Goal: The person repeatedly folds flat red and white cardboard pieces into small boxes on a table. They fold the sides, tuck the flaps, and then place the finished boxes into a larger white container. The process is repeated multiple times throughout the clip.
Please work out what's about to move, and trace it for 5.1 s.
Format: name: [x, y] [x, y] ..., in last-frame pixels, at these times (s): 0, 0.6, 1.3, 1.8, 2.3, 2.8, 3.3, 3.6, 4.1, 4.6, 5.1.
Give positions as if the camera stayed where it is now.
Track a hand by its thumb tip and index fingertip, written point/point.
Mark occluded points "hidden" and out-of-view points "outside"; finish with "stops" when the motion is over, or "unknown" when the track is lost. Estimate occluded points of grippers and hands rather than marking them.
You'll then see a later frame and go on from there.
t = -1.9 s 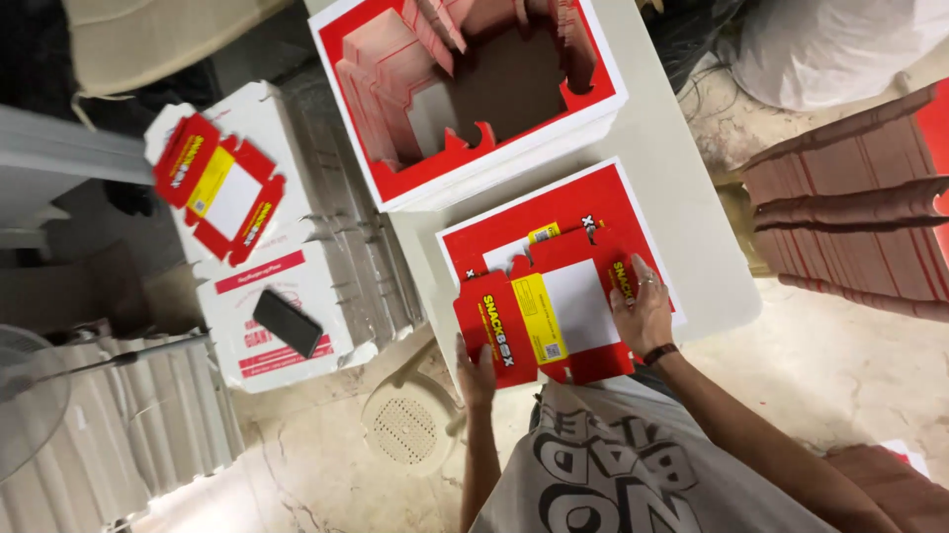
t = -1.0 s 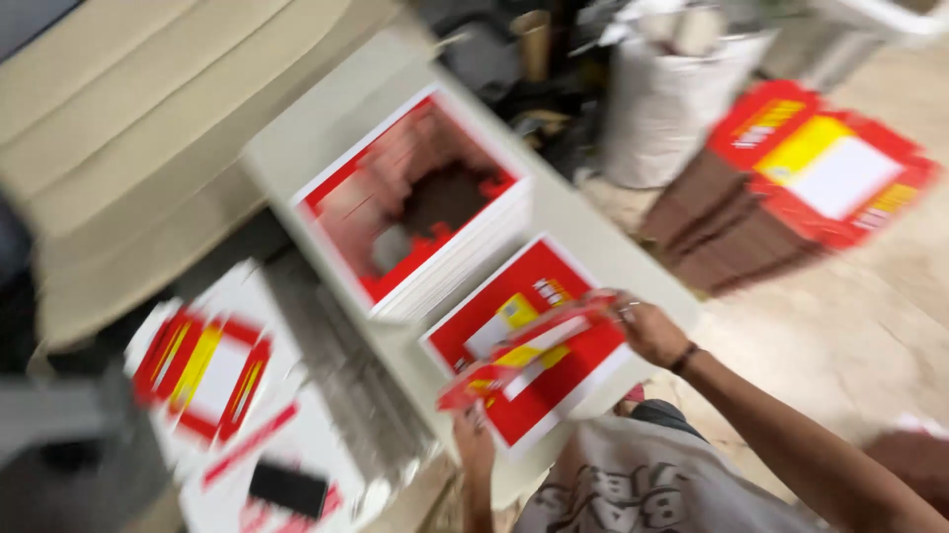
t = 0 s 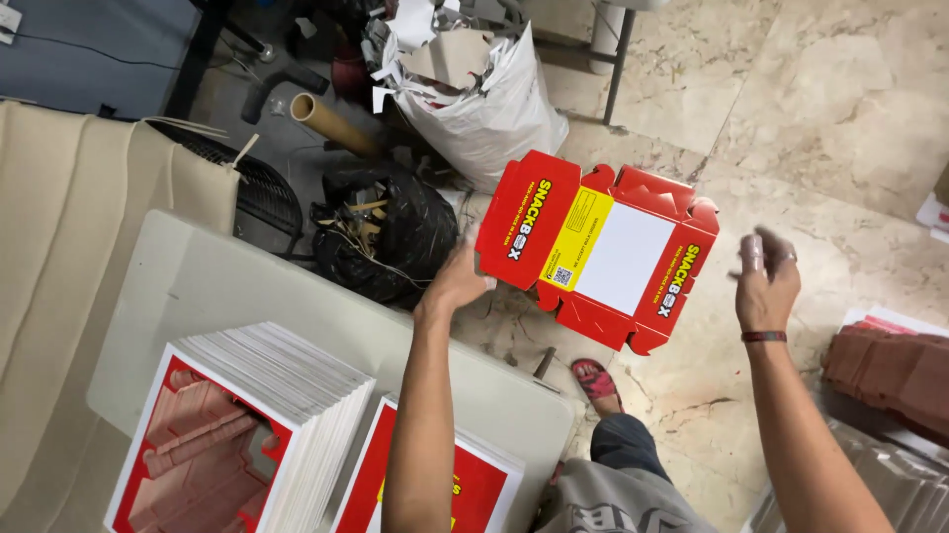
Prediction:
red die-cut Snackbox blank: [601, 252] [596, 230] [552, 295] [520, 342] stops
red die-cut Snackbox blank: [445, 481] [445, 481] [445, 481] [414, 505] [419, 502] [405, 511] [446, 524] outside outside [455, 523] [456, 521]
red and white cardboard offcut frame: hidden hidden [396, 529] outside [396, 532] outside outside outside outside outside outside
left hand: [497, 277]/[476, 222] [502, 274]/[468, 220] outside outside outside outside outside outside outside outside [511, 525]/[465, 473]
right hand: [745, 235]/[749, 229] [708, 182]/[702, 190] [494, 440]/[500, 430] [486, 453]/[499, 434] [486, 451]/[501, 431] [449, 492]/[472, 457] [495, 525]/[507, 491] outside outside [532, 494]/[536, 481] [507, 523]/[514, 512]

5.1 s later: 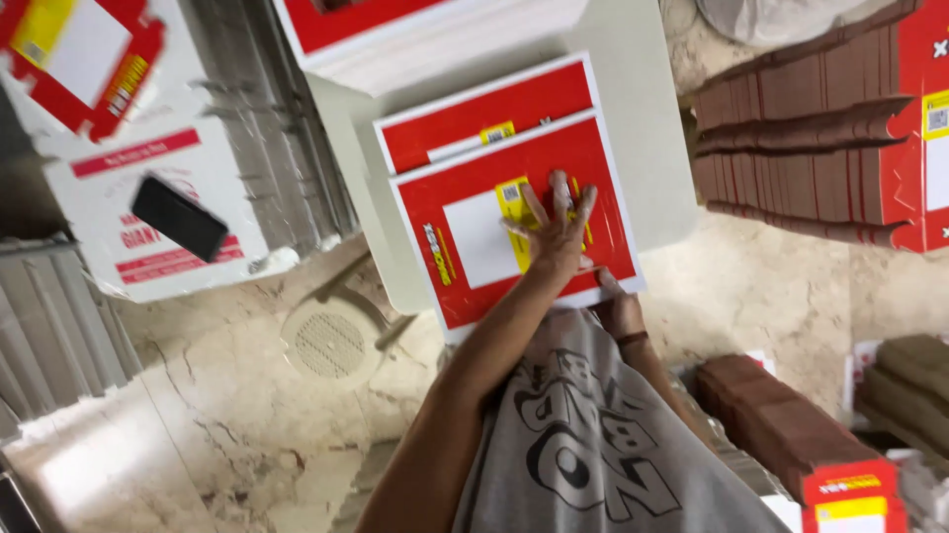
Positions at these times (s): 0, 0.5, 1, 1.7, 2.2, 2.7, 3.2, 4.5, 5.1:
red die-cut Snackbox blank: [516, 222] [511, 228] [512, 216] [522, 196] [537, 182] [540, 186] [542, 189] [551, 191] [494, 241]
red and white cardboard offcut frame: [516, 222] [511, 228] [512, 216] [522, 196] [540, 182] [543, 186] [548, 189] [582, 194] [499, 236]
left hand: [578, 265]/[591, 195] [569, 259]/[594, 196] [561, 251]/[589, 193] [537, 257]/[568, 207] [565, 246]/[593, 183] [540, 254]/[569, 201] [518, 257]/[533, 202] [480, 238]/[509, 179] [446, 321]/[442, 321]
right hand: [603, 260]/[590, 259] [610, 240]/[613, 254] [574, 136]/[590, 162] [649, 267]/[622, 265] [592, 244]/[593, 273] [575, 253]/[576, 289] [572, 261]/[583, 281] [495, 303]/[505, 288] [553, 280]/[587, 284]

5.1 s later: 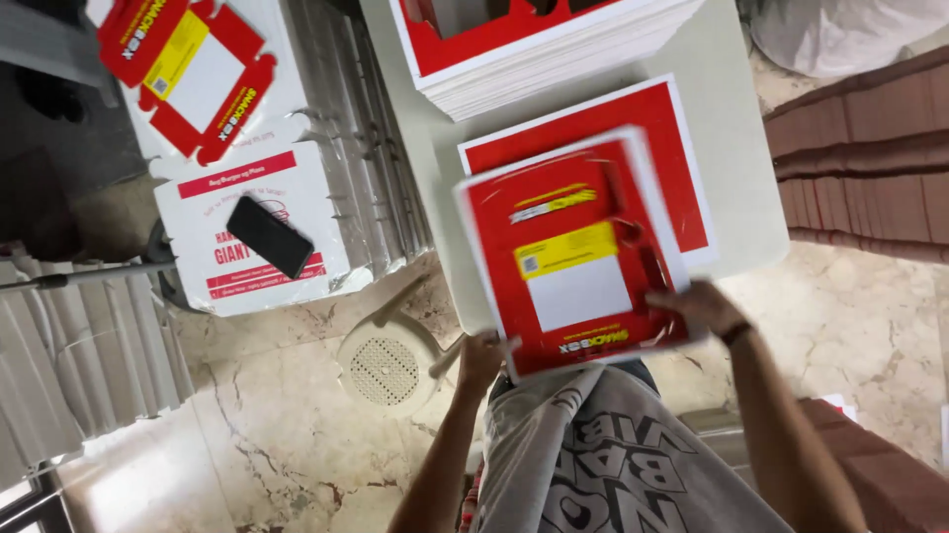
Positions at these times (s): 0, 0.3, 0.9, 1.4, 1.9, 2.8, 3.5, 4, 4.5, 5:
red die-cut Snackbox blank: [571, 259] [561, 249] [562, 240] [571, 232] [598, 223] [597, 215] [595, 225] [598, 235] [606, 233] [598, 230]
red and white cardboard offcut frame: [575, 255] [562, 245] [562, 234] [576, 227] [599, 219] [604, 213] [599, 226] [597, 235] [600, 232] [594, 214]
left hand: [519, 340]/[513, 340] [644, 335]/[653, 340] [662, 275]/[650, 202] [653, 255]/[650, 206] [618, 289]/[620, 227] [626, 272]/[629, 210] [600, 259]/[608, 216] [508, 220]/[499, 183] [502, 237]/[498, 197] [491, 204]/[493, 159]
right hand: [633, 300]/[664, 307] [747, 246]/[722, 262] [659, 252]/[689, 272] [681, 251]/[698, 279] [707, 265]/[683, 298] [641, 277]/[631, 315] [634, 306]/[628, 322] [697, 249]/[706, 235] [715, 257]/[725, 234] [693, 221]/[710, 210]

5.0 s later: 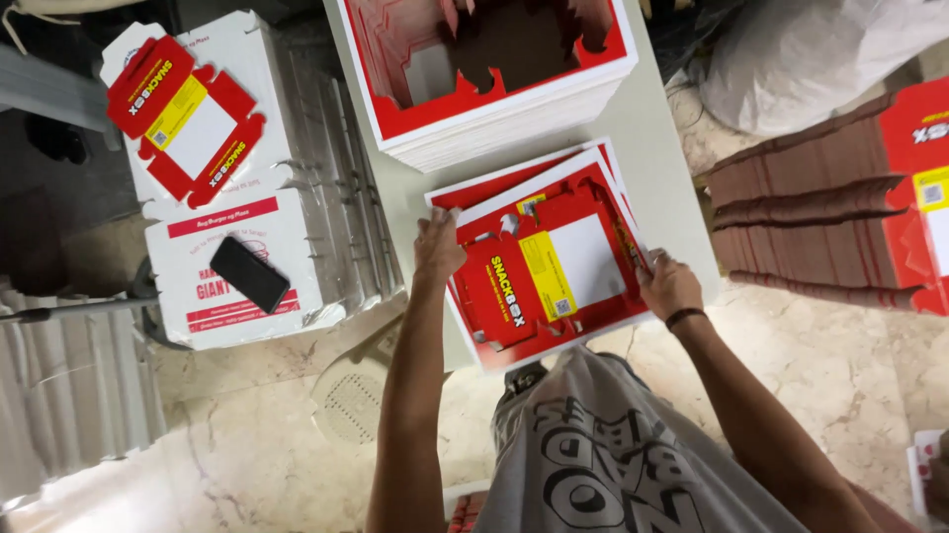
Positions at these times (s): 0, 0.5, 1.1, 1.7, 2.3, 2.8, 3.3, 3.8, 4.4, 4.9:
red die-cut Snackbox blank: [552, 274] [552, 278] [553, 265] [553, 265] [553, 265] [557, 273] [570, 289] [519, 269] [542, 251] outside
red and white cardboard offcut frame: [552, 259] [551, 264] [488, 162] [480, 7] [477, 18] stops
left hand: [455, 250]/[457, 210] [453, 260]/[445, 227] [324, 134]/[316, 82] outside outside [514, 296]/[462, 281] [515, 280]/[478, 255] [428, 274]/[402, 231] [451, 269]/[442, 250] outside
right hand: [637, 266]/[653, 256] [636, 269]/[651, 267] [638, 180]/[650, 170] [593, 7]/[633, 37] [634, 21]/[655, 8] [625, 266]/[640, 243] [642, 309]/[658, 302] [617, 297]/[627, 281] [648, 274]/[655, 259] outside

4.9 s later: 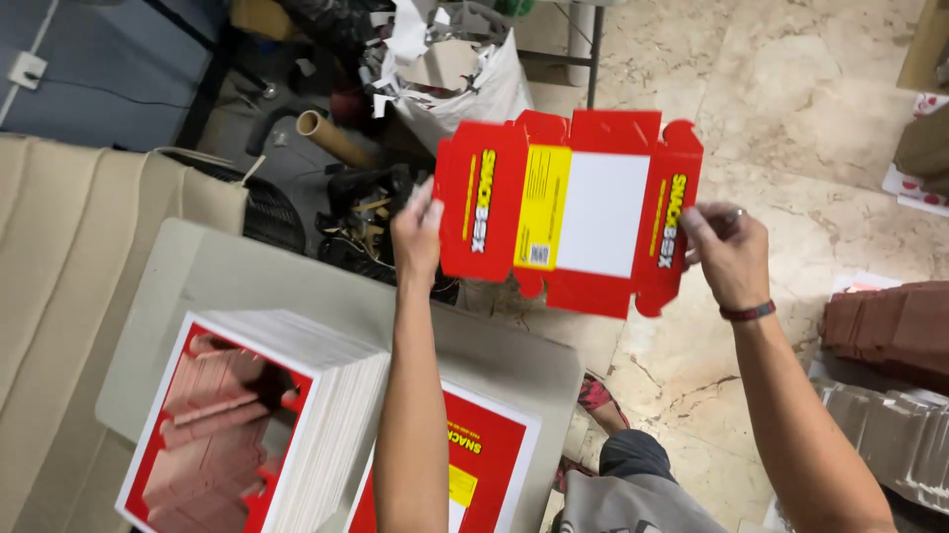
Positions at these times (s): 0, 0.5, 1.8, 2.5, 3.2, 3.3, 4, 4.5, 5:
red die-cut Snackbox blank: [564, 210] [591, 188] [506, 293] stops
left hand: [443, 209]/[437, 183] [505, 239]/[487, 181] outside outside outside outside outside outside outside
right hand: [683, 214]/[688, 215] [688, 141]/[699, 128] [521, 415]/[528, 403] [515, 417]/[525, 397] [513, 420]/[527, 397] [513, 419]/[526, 398] [511, 424]/[522, 398] [504, 432]/[512, 414] [549, 455]/[555, 439]

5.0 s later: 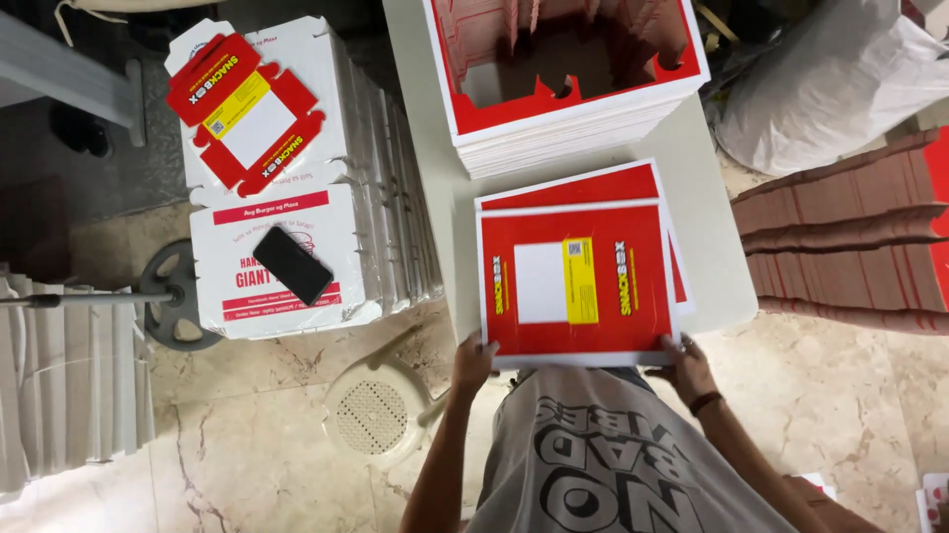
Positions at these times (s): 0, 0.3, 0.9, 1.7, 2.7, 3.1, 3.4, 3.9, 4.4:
red Snackbox sheet with white border: [575, 281] [576, 299] [608, 271] [592, 288] [595, 280] [595, 279] [600, 276] [599, 268] [612, 277]
left hand: [503, 342]/[493, 331] [518, 365]/[510, 360] [462, 290]/[474, 281] [529, 371]/[499, 354] [647, 322]/[661, 270] [639, 323]/[653, 273] [639, 320]/[656, 264] [610, 313]/[652, 283] [630, 328]/[668, 282]
right hand: [664, 334]/[666, 331] [676, 340]/[670, 342] [754, 219]/[739, 243] [696, 331]/[693, 325] [682, 309]/[677, 326] [658, 247]/[668, 280] [647, 208]/[658, 230] [759, 283]/[736, 301] [653, 339]/[654, 343]

